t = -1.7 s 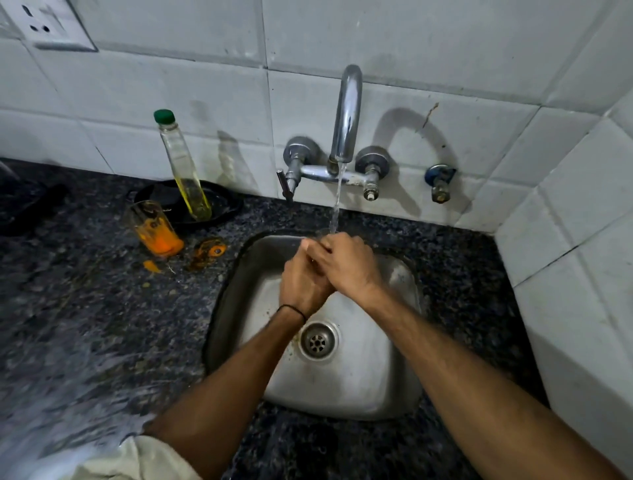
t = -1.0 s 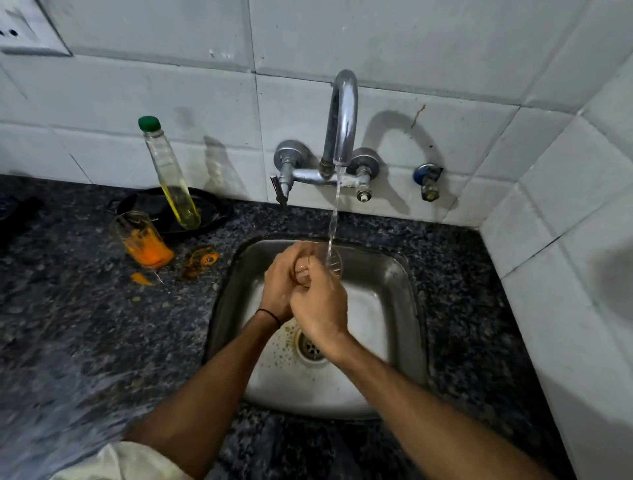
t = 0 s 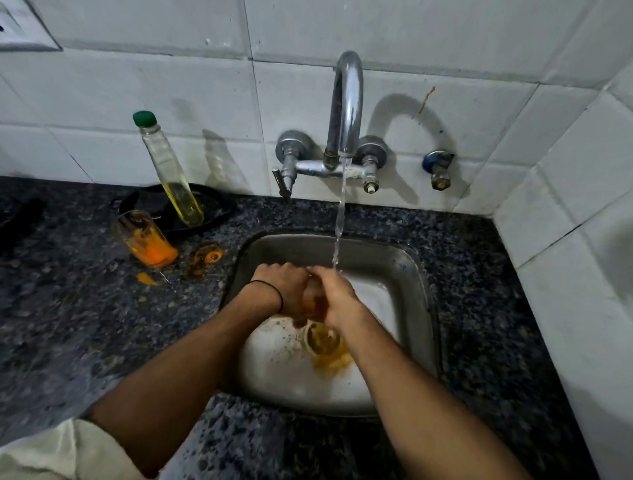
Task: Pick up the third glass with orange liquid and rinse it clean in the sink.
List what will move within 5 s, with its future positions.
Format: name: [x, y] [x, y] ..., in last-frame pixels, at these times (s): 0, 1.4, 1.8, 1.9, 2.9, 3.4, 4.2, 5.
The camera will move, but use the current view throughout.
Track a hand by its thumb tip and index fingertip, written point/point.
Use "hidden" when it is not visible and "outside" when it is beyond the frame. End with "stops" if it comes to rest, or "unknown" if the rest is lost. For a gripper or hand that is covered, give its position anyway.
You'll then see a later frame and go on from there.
clear drinking glass: [315, 299] [318, 260] [327, 288] [327, 290] [323, 282] [319, 277] [324, 287] [331, 306]
left hand: [303, 319]/[304, 281] [325, 271]/[321, 260] [354, 287]/[343, 265] [329, 267]/[345, 278] [304, 270]/[319, 276] [299, 272]/[310, 278] [312, 250]/[306, 260] [335, 303]/[345, 295]
right hand: [305, 267]/[301, 277] [312, 283]/[311, 286] [322, 241]/[337, 274] [327, 242]/[336, 271] [309, 290]/[303, 287] [307, 287]/[301, 282] [330, 264]/[313, 274] [313, 264]/[325, 287]

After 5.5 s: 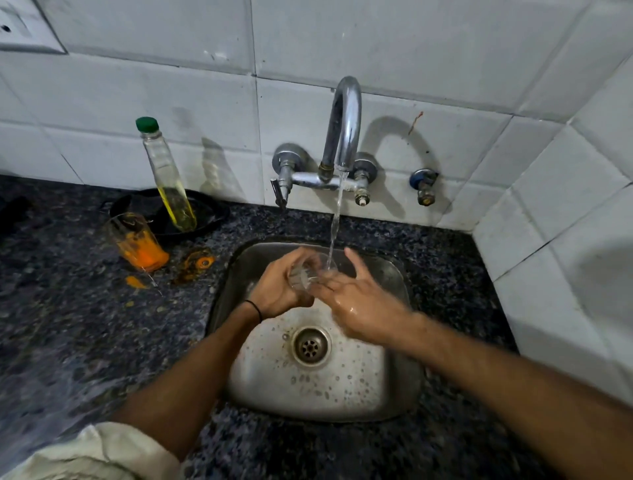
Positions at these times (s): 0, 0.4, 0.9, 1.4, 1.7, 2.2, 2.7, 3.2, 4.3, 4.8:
clear drinking glass: [311, 272] [315, 276] [311, 286] [311, 274] [315, 277] [322, 281] [306, 280] [318, 264] [316, 293] [307, 303]
left hand: [316, 296]/[321, 261] [320, 303]/[332, 268] [316, 287]/[319, 270] [310, 300]/[324, 271] [324, 273]/[324, 255] [325, 302]/[327, 275] [309, 304]/[313, 275] [320, 279]/[313, 268] [331, 302]/[324, 281] [317, 288]/[319, 294]
right hand: [335, 307]/[309, 281] [350, 300]/[313, 286] [306, 277]/[314, 269] [342, 297]/[310, 291] [302, 291]/[300, 276] [336, 307]/[311, 295] [329, 309]/[291, 292] [302, 281]/[291, 285] [331, 267]/[330, 276] [323, 277]/[320, 290]

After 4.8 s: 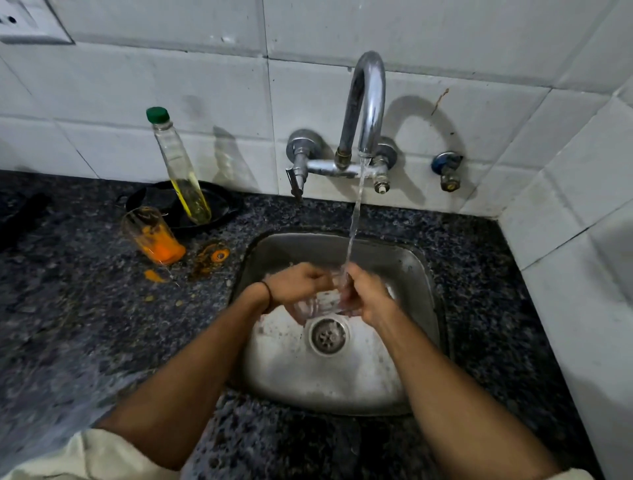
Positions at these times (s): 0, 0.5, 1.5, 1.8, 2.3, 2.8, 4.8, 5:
clear drinking glass: [325, 296] [326, 285] [333, 287] [334, 263] [343, 249] [342, 250] [332, 267] [334, 250]
left hand: [336, 281]/[337, 287] [355, 294]/[349, 287] [357, 287]/[357, 275] [368, 274]/[352, 255] [345, 272]/[334, 258] [338, 268]/[334, 245] [314, 248]/[334, 258] [309, 194]/[287, 185]
right hand: [341, 269]/[339, 283] [317, 255]/[331, 280] [322, 254]/[345, 275] [321, 233]/[339, 264] [316, 260]/[316, 273] [321, 277]/[312, 281] [325, 256]/[332, 261] [318, 252]/[329, 259]

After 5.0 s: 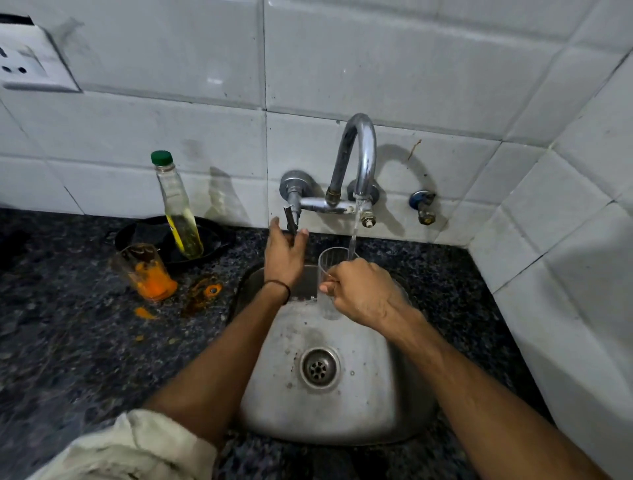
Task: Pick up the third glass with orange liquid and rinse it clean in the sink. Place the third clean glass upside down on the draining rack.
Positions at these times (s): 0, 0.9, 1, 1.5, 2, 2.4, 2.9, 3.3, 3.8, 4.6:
clear drinking glass: [334, 281] [322, 315] [318, 323] [303, 347] [97, 318] outside outside outside outside outside
left hand: [305, 230]/[282, 220] [331, 322]/[309, 292] [332, 333]/[311, 299] [324, 362]/[304, 313] [1, 375]/[12, 371] outside outside outside outside [121, 325]/[124, 298]
right hand: [318, 283]/[328, 289] [348, 314]/[337, 321] [342, 337]/[334, 331] [278, 380]/[299, 340] [63, 347]/[101, 327] outside outside outside outside/[17, 212] [120, 282]/[141, 279]

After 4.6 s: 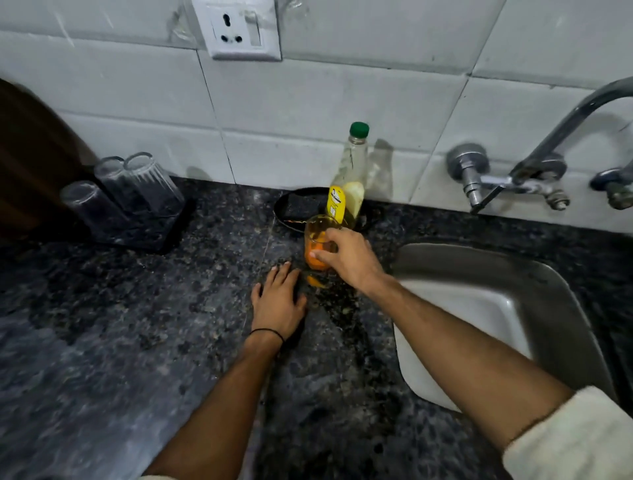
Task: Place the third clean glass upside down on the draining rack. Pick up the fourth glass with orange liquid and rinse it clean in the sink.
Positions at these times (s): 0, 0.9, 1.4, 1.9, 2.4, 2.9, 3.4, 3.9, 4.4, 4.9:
clear drinking glass: [319, 243] [512, 277] [508, 289] hidden hidden hidden [525, 292] [509, 260] [510, 264] [511, 271]
left hand: [301, 292]/[296, 266] [493, 190]/[467, 211] [550, 282]/[524, 276] [552, 290]/[528, 271] [549, 282]/[537, 266] [566, 282]/[550, 269] [563, 298]/[562, 286] [541, 287]/[524, 263] [509, 264]/[519, 268] [535, 279]/[538, 271]
right hand: [311, 253]/[327, 251] [519, 290]/[547, 295] [543, 289]/[537, 288] [521, 255]/[525, 272] [534, 245]/[532, 271] [540, 244]/[544, 274] [532, 248]/[545, 280] [538, 282]/[531, 280] [518, 285]/[512, 283] [527, 276]/[521, 285]

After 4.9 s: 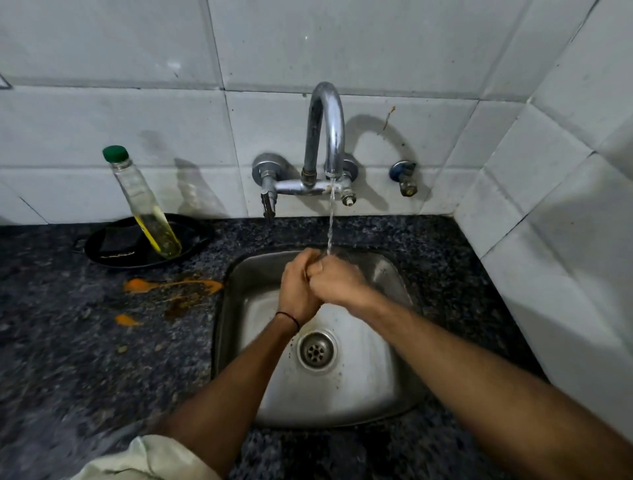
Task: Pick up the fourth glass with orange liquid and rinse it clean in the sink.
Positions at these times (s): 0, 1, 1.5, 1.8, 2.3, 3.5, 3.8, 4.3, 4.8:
clear drinking glass: [315, 269] [316, 318] [318, 316] [311, 280] [319, 260] [326, 261] [321, 263] [316, 261] [315, 284]
left hand: [328, 274]/[327, 266] [313, 324]/[303, 303] [334, 334]/[334, 316] [327, 299]/[320, 280] [309, 264]/[314, 263] [275, 190]/[274, 232] [302, 222]/[317, 246] [330, 274]/[324, 265] [335, 293]/[327, 283]
right hand: [310, 275]/[309, 283] [314, 292]/[303, 300] [307, 289]/[313, 307] [341, 302]/[312, 292] [310, 280]/[305, 267] [302, 244]/[323, 262] [301, 241]/[321, 262] [304, 260]/[308, 274] [319, 295]/[313, 301]

